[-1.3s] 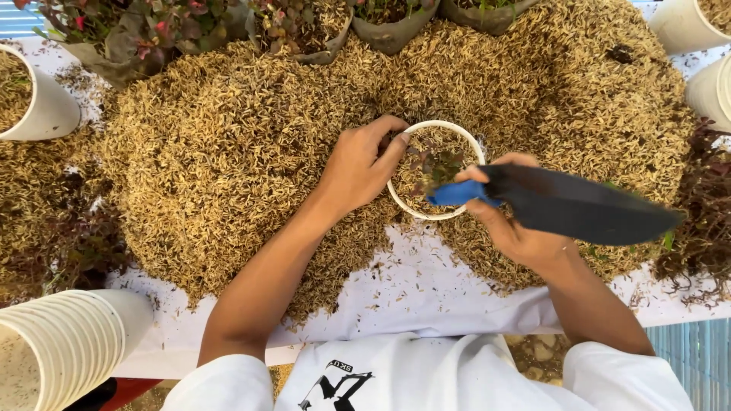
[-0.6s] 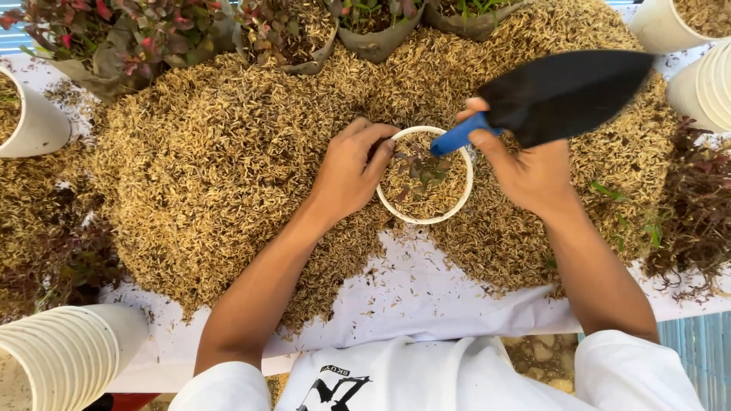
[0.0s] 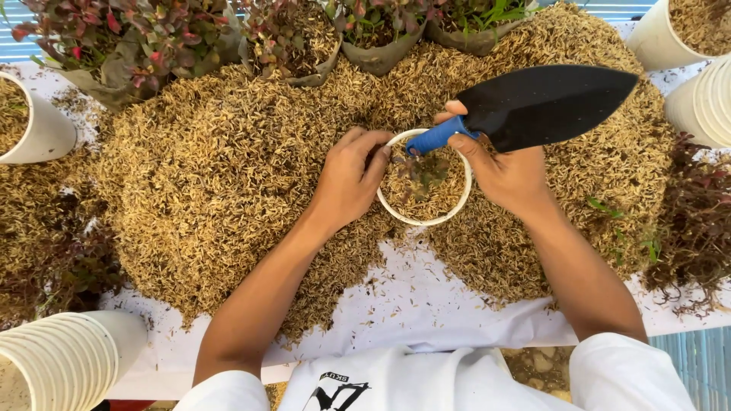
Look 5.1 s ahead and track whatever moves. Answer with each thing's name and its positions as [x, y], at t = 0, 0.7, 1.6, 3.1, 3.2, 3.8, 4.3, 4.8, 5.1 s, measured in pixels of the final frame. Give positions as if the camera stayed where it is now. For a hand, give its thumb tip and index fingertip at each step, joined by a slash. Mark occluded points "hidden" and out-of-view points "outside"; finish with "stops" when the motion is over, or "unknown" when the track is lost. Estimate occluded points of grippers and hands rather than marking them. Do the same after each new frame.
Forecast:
black garden trowel with blue handle: [521, 112] [562, 98] [497, 224] [511, 198] [508, 200] [504, 203] [500, 204] [501, 201] [499, 196]
left hand: [379, 150]/[392, 141] [381, 166]/[399, 149] [391, 157]/[400, 153] [380, 165]/[395, 145] [378, 166]/[395, 145] [377, 158]/[392, 138] [376, 154]/[392, 133] [380, 160]/[396, 135] [381, 165]/[396, 137]
right hand: [443, 133]/[443, 106] [491, 136]/[485, 104] [502, 218]/[498, 239] [518, 189]/[508, 208] [515, 193]/[502, 212] [512, 197]/[498, 220] [509, 199]/[496, 225] [505, 197]/[499, 223] [505, 191]/[496, 214]

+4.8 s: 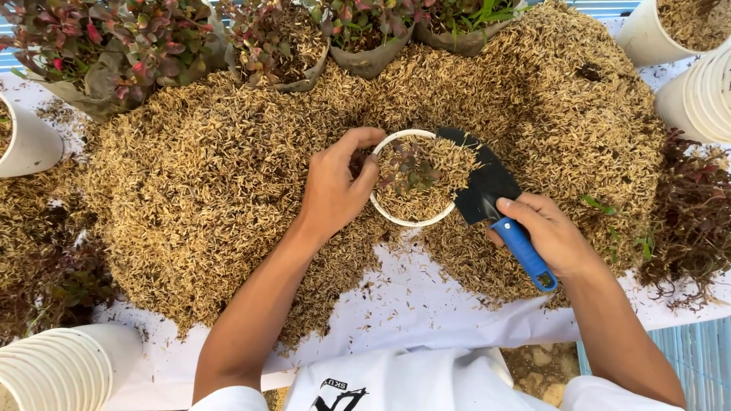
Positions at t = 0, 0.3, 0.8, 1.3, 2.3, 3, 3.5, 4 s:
black garden trowel with blue handle: [493, 203] [491, 198] [489, 191] [486, 187] [480, 174] [474, 168] [483, 135] [543, 56]
left hand: [371, 166]/[386, 141] [372, 171]/[387, 142] [372, 175]/[381, 151] [374, 176]/[386, 151] [371, 172]/[380, 149] [369, 170]/[385, 147] [374, 164]/[390, 142] [373, 168]/[403, 162]
right hand: [498, 199]/[492, 225] [498, 193]/[489, 217] [497, 186]/[487, 213] [494, 182]/[483, 207] [483, 166]/[486, 199] [482, 161]/[481, 199] [488, 138]/[485, 175] [480, 105]/[487, 80]

